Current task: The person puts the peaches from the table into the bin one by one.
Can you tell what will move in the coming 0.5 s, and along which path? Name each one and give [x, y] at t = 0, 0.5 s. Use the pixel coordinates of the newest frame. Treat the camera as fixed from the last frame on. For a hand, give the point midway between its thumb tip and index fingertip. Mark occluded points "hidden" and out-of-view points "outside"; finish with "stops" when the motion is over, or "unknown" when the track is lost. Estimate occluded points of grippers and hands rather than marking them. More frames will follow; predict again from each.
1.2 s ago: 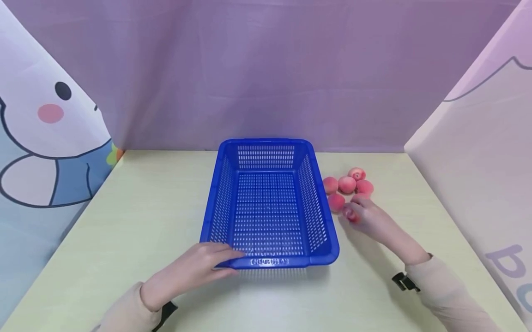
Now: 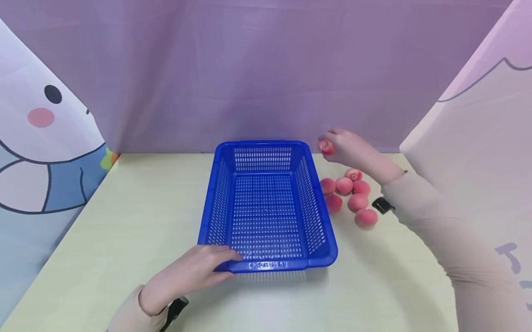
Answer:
pink peach: [327, 148] [297, 135]
right hand: [321, 148] [292, 136]

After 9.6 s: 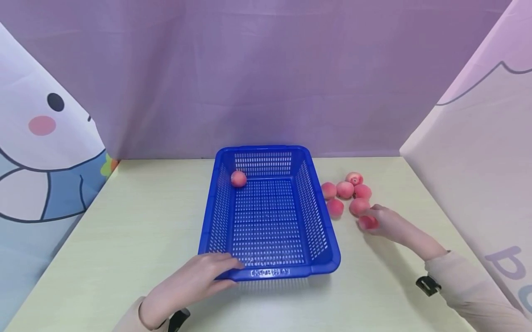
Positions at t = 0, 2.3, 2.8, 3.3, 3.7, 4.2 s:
pink peach: [367, 222] [365, 193] [356, 180] [343, 170] [331, 163] hidden
right hand: [361, 225] [366, 193] [353, 187] [338, 173] [325, 167] unknown

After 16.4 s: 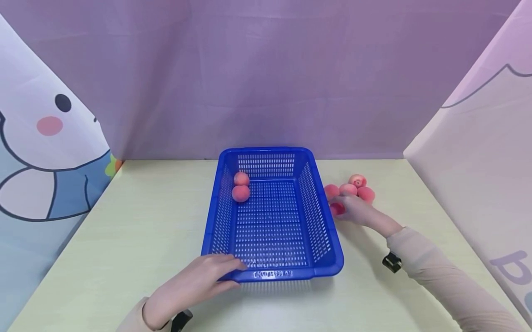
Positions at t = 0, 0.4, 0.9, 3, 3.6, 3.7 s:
pink peach: [338, 209] [338, 206] [340, 199] [315, 166] [293, 162] [289, 162]
right hand: [330, 210] [333, 208] [336, 204] [309, 168] [288, 165] [284, 165]

